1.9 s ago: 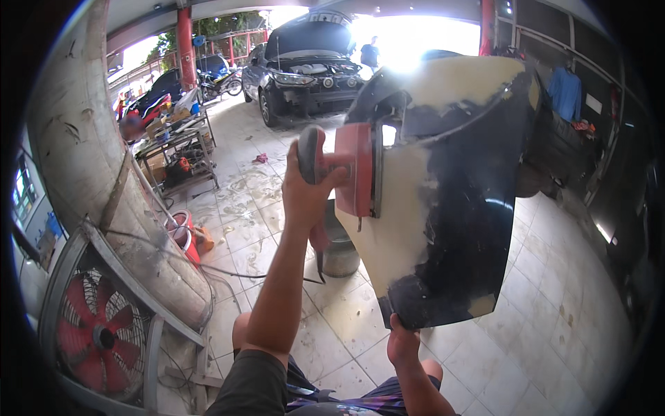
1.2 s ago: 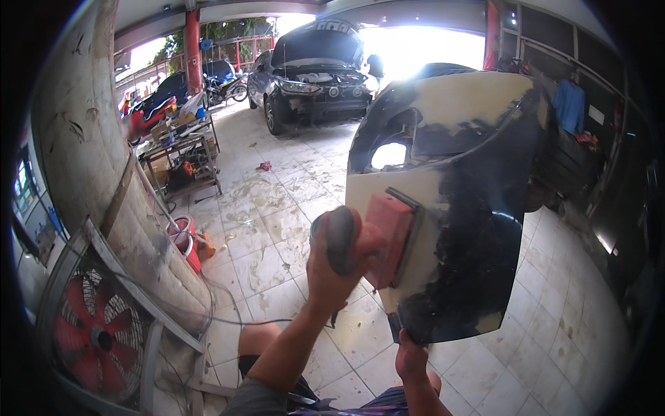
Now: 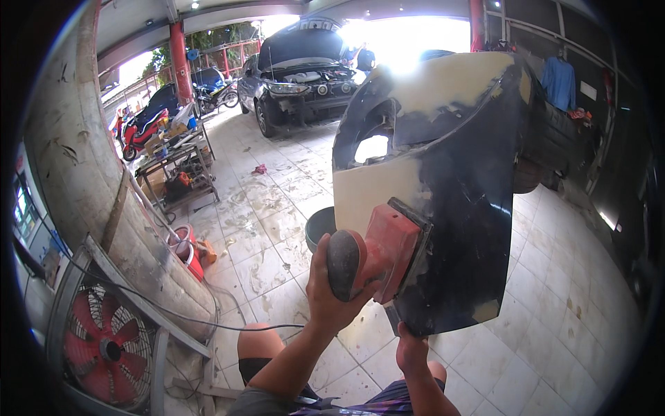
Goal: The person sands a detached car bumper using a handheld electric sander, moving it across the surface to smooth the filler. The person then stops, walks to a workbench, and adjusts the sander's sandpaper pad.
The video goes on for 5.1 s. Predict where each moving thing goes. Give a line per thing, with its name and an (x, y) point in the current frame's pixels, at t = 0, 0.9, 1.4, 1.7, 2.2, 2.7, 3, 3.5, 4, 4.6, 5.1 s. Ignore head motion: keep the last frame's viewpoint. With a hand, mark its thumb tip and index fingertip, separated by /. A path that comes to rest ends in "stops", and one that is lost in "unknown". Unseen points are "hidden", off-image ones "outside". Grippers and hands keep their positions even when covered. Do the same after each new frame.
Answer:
red handheld electric sander: (378, 256) (330, 210) (368, 222) (347, 164) (363, 242) (314, 193) (335, 219) (364, 212) (375, 261) (362, 197) (351, 226)
left hand: (375, 280)/(320, 231) (325, 217)/(294, 189) (372, 240)/(313, 189) (349, 172)/(295, 136) (365, 263)/(312, 219) (311, 195)/(280, 174) (336, 229)/(293, 197) (368, 229)/(310, 182) (377, 283)/(323, 238) (370, 216)/(311, 172) (353, 243)/(304, 207)

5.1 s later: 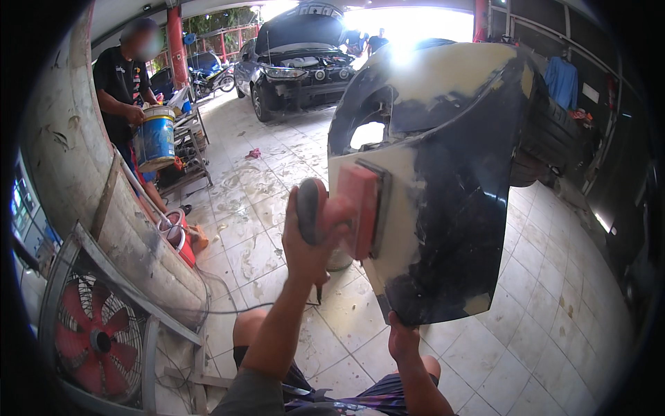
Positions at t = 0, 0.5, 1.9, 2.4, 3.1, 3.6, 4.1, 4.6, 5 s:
red handheld electric sander: (343, 212) (314, 183) (330, 204) (354, 186) (365, 229) (330, 184) (345, 210) (312, 181) (354, 229)
left hand: (345, 230)/(294, 191) (311, 184)/(279, 161) (332, 216)/(288, 184) (356, 200)/(297, 153) (371, 249)/(310, 197) (333, 188)/(287, 157) (345, 229)/(293, 188) (309, 181)/(281, 166) (354, 250)/(302, 203)

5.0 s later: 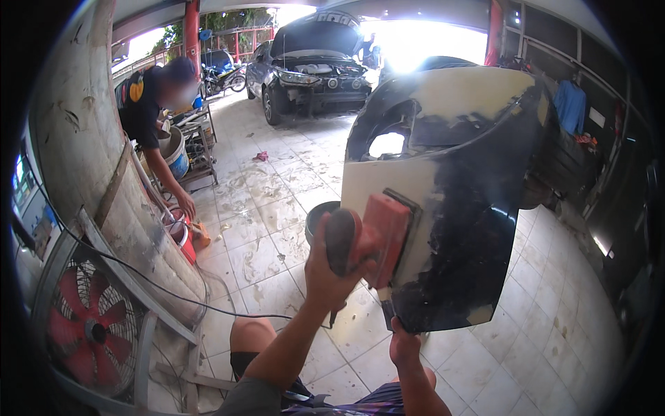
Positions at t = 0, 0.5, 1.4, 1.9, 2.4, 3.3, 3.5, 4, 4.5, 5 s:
red handheld electric sander: (372, 240) (342, 193) (383, 230) (329, 184) (367, 227) (370, 243) (360, 189) (363, 214) (349, 216) (323, 175)
left hand: (370, 261)/(323, 211) (338, 199)/(304, 171) (382, 251)/(332, 201) (325, 181)/(302, 165) (362, 248)/(320, 200) (370, 255)/(331, 207) (356, 195)/(326, 149) (361, 228)/(323, 178) (344, 233)/(306, 188) (318, 176)/(298, 153)
right hand: (392, 320)/(407, 304) (390, 323)/(407, 307) (394, 318)/(407, 303) (388, 321)/(402, 307) (385, 318)/(392, 309) (378, 314)/(376, 314) (371, 313)/(367, 314) (380, 315)/(377, 315) (386, 317)/(387, 313) (380, 322)/(395, 310)

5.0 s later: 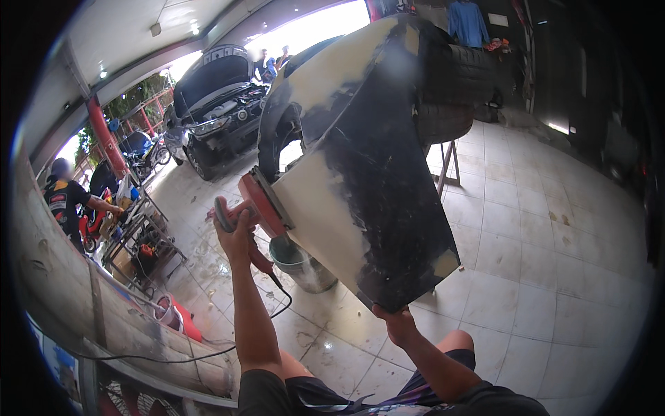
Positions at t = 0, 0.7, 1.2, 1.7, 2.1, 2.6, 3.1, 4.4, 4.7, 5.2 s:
red handheld electric sander: (253, 210) (320, 239) (262, 212) (291, 229) (288, 202) (305, 240) (295, 229) (276, 216) (325, 265) (268, 215)
left hand: (247, 213)/(223, 201) (327, 262)/(260, 236) (256, 216)/(226, 204) (295, 244)/(244, 226) (295, 215)/(233, 195) (313, 252)/(251, 234) (304, 242)/(243, 223) (279, 225)/(231, 212) (332, 277)/(272, 264) (269, 222)/(228, 213)
right hand: (371, 310)/(381, 292) (379, 303)/(384, 289) (379, 307)/(387, 288) (380, 304)/(387, 286) (375, 303)/(381, 287) (378, 303)/(386, 284) (373, 299)/(378, 285) (377, 306)/(380, 292) (381, 300)/(386, 279) (383, 306)/(392, 282)

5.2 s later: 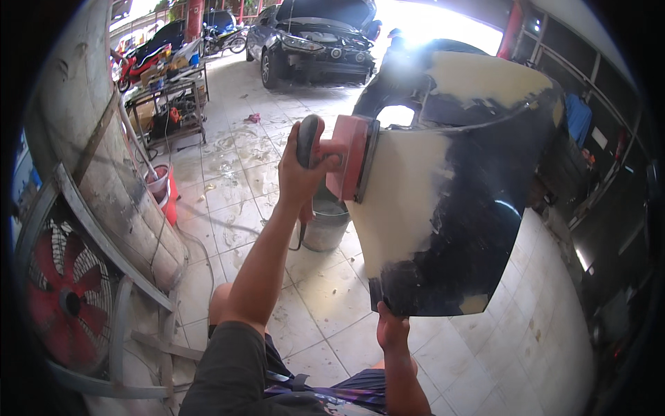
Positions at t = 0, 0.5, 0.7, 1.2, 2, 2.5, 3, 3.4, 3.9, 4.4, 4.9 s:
red handheld electric sander: (339, 154) (345, 167) (378, 201) (342, 162) (382, 209) (339, 159) (342, 164) (348, 164) (337, 156) (344, 154) (350, 157)
left hand: (336, 160)/(298, 125) (346, 174)/(303, 135) (376, 223)/(327, 167) (345, 175)/(303, 135) (382, 235)/(334, 175) (338, 170)/(299, 132) (343, 176)/(302, 139) (348, 180)/(307, 134) (338, 163)/(300, 132) (343, 167)/(304, 129) (349, 168)/(307, 126)
right hand: (377, 304)/(396, 287) (383, 306)/(401, 285) (386, 305)/(404, 285) (388, 309)/(404, 290) (392, 304)/(405, 288) (390, 308)/(408, 290) (394, 311)/(410, 293) (392, 310)/(410, 291) (393, 314)/(412, 296) (391, 315)/(411, 295) (385, 310)/(405, 292)

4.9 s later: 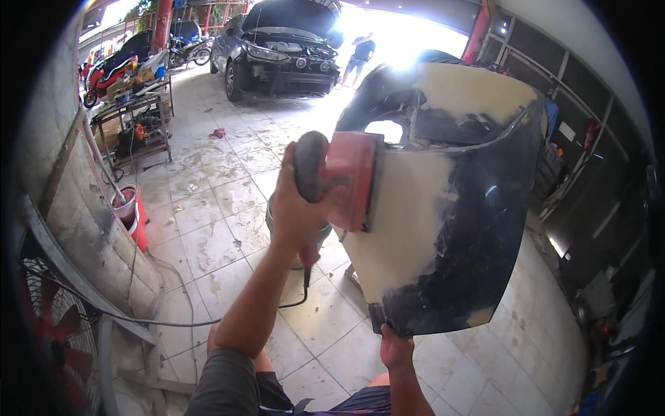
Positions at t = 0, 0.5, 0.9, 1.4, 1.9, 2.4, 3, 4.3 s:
red handheld electric sander: (341, 179) (389, 222) (313, 176) (347, 197) (376, 183) (358, 252) (302, 169) (215, 278)
left hand: (340, 191)/(291, 146) (377, 257)/(336, 186) (311, 187)/(273, 150) (341, 218)/(294, 166) (365, 202)/(327, 135) (356, 269)/(316, 217) (297, 174)/(274, 142) (227, 286)/(181, 256)
right hand: (381, 328)/(398, 307) (378, 325)/(393, 305) (374, 329)/(392, 307) (368, 321)/(379, 306) (361, 315)/(365, 304) (358, 312)/(356, 311) (354, 317)/(355, 309) (357, 308)/(363, 299)

